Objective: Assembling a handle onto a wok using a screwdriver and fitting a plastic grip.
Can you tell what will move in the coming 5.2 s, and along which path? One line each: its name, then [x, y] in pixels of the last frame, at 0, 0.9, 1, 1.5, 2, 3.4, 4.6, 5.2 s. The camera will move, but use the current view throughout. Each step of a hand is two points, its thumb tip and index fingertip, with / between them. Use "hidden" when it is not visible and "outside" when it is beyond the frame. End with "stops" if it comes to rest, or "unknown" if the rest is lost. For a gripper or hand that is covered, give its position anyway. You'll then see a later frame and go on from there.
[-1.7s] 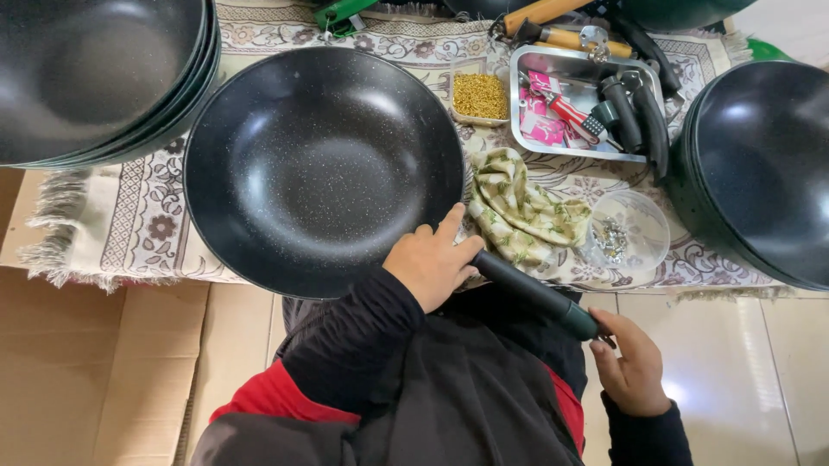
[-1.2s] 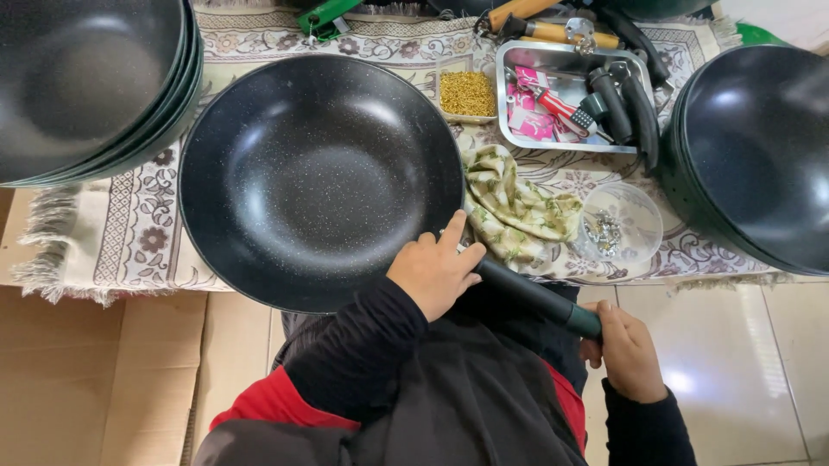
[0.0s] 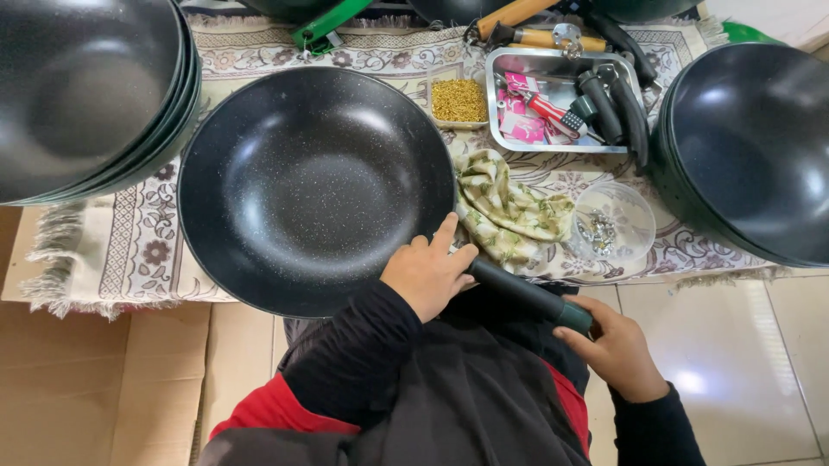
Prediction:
black handle grip with green end: [531, 293] [527, 290] [526, 289] [525, 285] [522, 284] [524, 284] [520, 280] [518, 287]
left hand: [469, 278]/[465, 255] [466, 272]/[465, 248] [466, 269]/[465, 246] [461, 266]/[461, 243] stops
right hand: [559, 333]/[564, 300] [593, 313]/[590, 348] [593, 311]/[588, 349] [599, 323]/[591, 302] [593, 301]/[583, 309] [572, 337]/[594, 307] [584, 323]/[585, 294] [578, 333]/[578, 303]

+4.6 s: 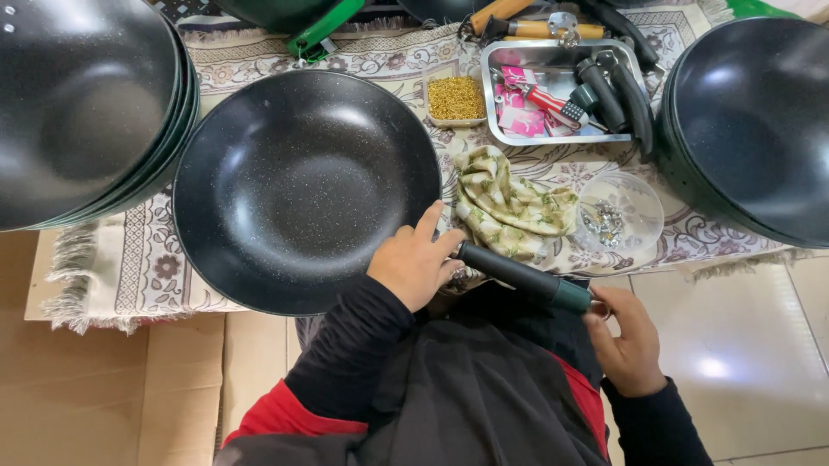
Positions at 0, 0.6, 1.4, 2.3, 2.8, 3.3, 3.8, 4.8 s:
right hand: [592, 316]/[591, 287] [587, 326]/[586, 296] [577, 330]/[597, 298] [590, 309]/[583, 340] [583, 327]/[598, 304] [593, 313]/[582, 310] [596, 311]/[599, 286] [598, 306]/[583, 297]

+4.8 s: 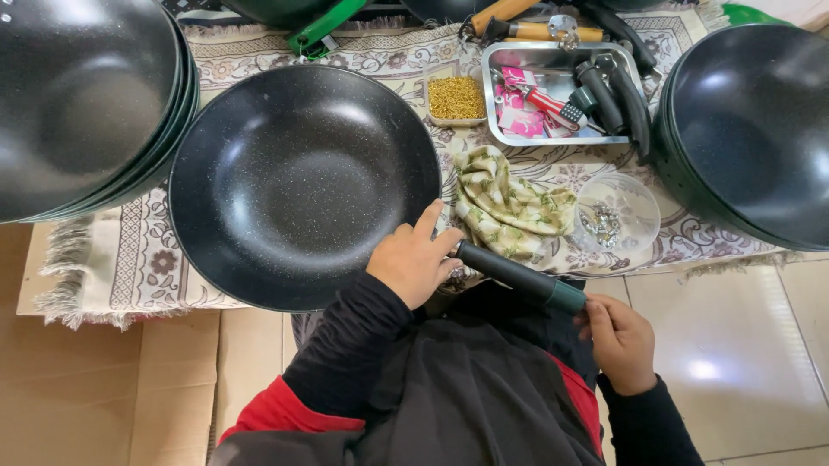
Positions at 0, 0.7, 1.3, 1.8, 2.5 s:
right hand: [595, 304]/[580, 296] [593, 310]/[587, 289] [592, 321]/[604, 297] [583, 317]/[587, 301] [588, 312]/[578, 289]

